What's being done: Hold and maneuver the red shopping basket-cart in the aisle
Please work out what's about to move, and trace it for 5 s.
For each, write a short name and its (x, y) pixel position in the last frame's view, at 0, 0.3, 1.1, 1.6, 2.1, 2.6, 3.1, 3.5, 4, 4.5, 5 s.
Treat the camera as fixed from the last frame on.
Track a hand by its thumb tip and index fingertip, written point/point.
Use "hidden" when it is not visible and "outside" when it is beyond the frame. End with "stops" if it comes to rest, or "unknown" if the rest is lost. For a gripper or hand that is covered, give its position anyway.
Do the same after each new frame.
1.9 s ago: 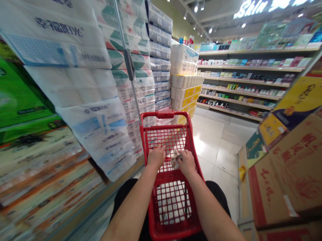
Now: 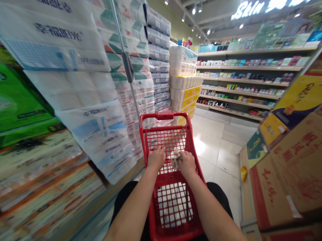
crumpled whitish cleaning rag: (176, 160) (176, 159) (175, 164) (172, 167) (175, 161) (171, 168) (171, 161) (174, 159) (174, 161) (190, 141) (190, 141)
left hand: (164, 153)/(165, 147) (164, 153)/(165, 147) (164, 153)/(165, 147) (164, 153)/(165, 147) (164, 153)/(165, 147) (164, 153)/(165, 147) (164, 153)/(165, 148) (164, 153)/(165, 148) (164, 154)/(165, 148) (164, 162)/(165, 149) (166, 161)/(166, 147)
right hand: (179, 159)/(177, 155) (179, 160)/(177, 155) (179, 160)/(177, 157) (177, 162)/(175, 158) (178, 160)/(175, 156) (176, 162)/(173, 160) (177, 162)/(173, 155) (179, 160)/(175, 156) (176, 162)/(172, 157) (192, 141)/(192, 136) (191, 144)/(190, 139)

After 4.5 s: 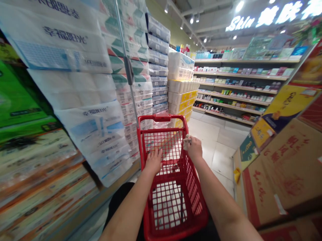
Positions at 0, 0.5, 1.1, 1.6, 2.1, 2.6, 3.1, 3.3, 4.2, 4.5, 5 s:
red shopping basket-cart: (168, 175) (169, 175) (169, 176) (170, 174) (166, 171) (166, 167) (171, 167) (174, 165) (183, 154) (183, 157) (180, 159)
crumpled whitish cleaning rag: (187, 142) (186, 143) (189, 161) (190, 172) (186, 177) (188, 171) (189, 174) (187, 177) (170, 174) (166, 176) (176, 176)
left hand: (161, 163)/(162, 150) (163, 162)/(164, 148) (162, 185)/(164, 181) (161, 180)/(162, 178) (157, 175)/(159, 172) (189, 202)/(181, 205) (183, 200)/(176, 204) (178, 195)/(171, 198) (169, 175)/(166, 177) (163, 172)/(160, 177) (154, 170)/(153, 171)
right hand: (189, 143)/(188, 138) (188, 145)/(187, 140) (191, 164)/(186, 158) (194, 175)/(189, 167) (190, 181)/(184, 172) (191, 173)/(188, 165) (191, 176)/(188, 168) (188, 177)/(186, 169) (172, 179)/(168, 172) (171, 181)/(165, 173) (181, 177)/(176, 171)

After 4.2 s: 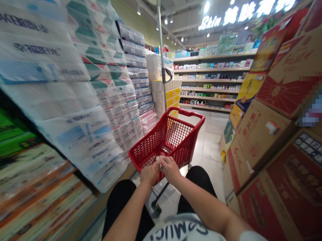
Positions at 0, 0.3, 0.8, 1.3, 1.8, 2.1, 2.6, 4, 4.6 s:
red shopping basket-cart: (169, 144) (169, 146) (167, 149) stops
crumpled whitish cleaning rag: (158, 162) (155, 164) (164, 163) (159, 168) (155, 170) (152, 174) (150, 178) (152, 161) (152, 161)
left hand: (158, 163)/(157, 167) (153, 162)/(152, 168) (145, 162)/(145, 165) (144, 160)/(144, 165) (144, 160)/(142, 167) (144, 161)/(143, 167) (144, 162)/(143, 167) (136, 156)/(137, 162) (142, 157)/(144, 158)
right hand: (161, 165)/(157, 160) (161, 168)/(155, 161) (169, 163)/(164, 158) (162, 168)/(158, 165) (160, 171)/(154, 167) (156, 175)/(151, 171) (152, 179)/(147, 176) (158, 159)/(151, 154) (158, 165)/(151, 162)

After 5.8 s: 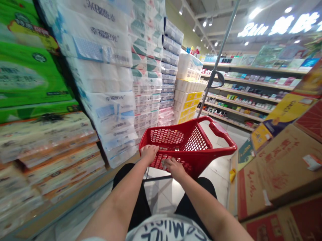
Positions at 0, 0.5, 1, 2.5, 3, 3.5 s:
crumpled whitish cleaning rag: (165, 163) (172, 164) (176, 167) (183, 165) (178, 165) hidden
right hand: (168, 166)/(163, 162) (175, 168)/(171, 163) (180, 168)/(176, 163) (190, 168)/(186, 163) (184, 167)/(180, 163) unknown

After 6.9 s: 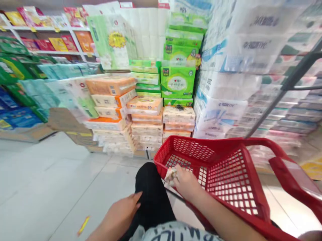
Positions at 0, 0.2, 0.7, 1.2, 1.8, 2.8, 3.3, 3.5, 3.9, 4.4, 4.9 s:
red shopping basket-cart: (221, 175) (211, 177) (198, 169) (200, 167) (196, 162) (201, 163) (200, 159) stops
crumpled whitish cleaning rag: (171, 176) (163, 176) (170, 182) (186, 189) (188, 185) (180, 182) (182, 182) (184, 179) (190, 187) (187, 180) (189, 185)
left hand: (137, 205)/(141, 197) (156, 167)/(161, 159) (162, 167)/(160, 170) (167, 164)/(163, 168) (170, 161)/(166, 165) (172, 161)/(168, 164) (172, 160)/(168, 163) (172, 160)/(169, 163) stops
right hand: (177, 177)/(175, 173) (169, 178)/(168, 172) (177, 188)/(174, 182) (187, 197)/(185, 193) (191, 194)/(184, 186) (183, 189)/(177, 182) (183, 189)/(179, 183) (187, 189)/(182, 183) (191, 191)/(186, 185) stops

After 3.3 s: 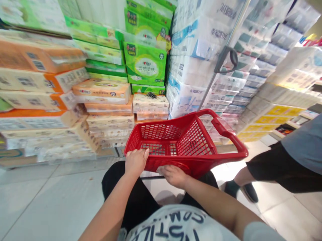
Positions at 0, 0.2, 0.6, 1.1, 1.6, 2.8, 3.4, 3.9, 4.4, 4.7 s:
crumpled whitish cleaning rag: (161, 171) (163, 168) (169, 173) (167, 167) (168, 172) (168, 174) (165, 175) (168, 172) (175, 173) (178, 175)
right hand: (163, 177)/(158, 172) (167, 176)/(162, 172) (171, 176)/(166, 172) (169, 176)/(164, 171) (170, 177)/(165, 173) (171, 178)/(166, 174) (165, 179)/(162, 176) (171, 179)/(166, 175) (178, 179)/(173, 175) (180, 180)/(175, 177)

